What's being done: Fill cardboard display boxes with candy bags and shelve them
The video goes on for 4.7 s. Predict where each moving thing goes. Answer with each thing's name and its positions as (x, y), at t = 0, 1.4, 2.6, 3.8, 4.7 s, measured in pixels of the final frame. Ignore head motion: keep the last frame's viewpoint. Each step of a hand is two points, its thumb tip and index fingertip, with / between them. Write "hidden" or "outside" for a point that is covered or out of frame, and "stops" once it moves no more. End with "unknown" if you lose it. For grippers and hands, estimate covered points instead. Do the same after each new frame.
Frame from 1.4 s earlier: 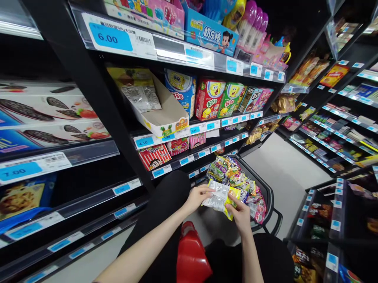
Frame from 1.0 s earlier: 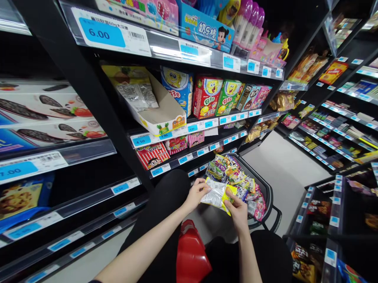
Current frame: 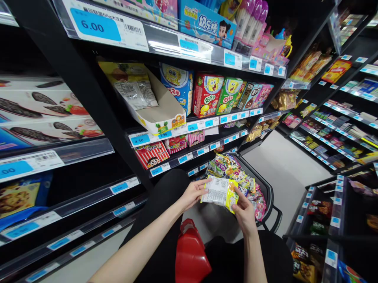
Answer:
left hand: (209, 192)/(212, 181) (210, 189)/(207, 193) (215, 197)/(215, 189) (215, 208)/(217, 191) (213, 189)/(210, 194)
right hand: (232, 204)/(234, 188) (227, 198)/(229, 197) (228, 195)/(227, 199) stops

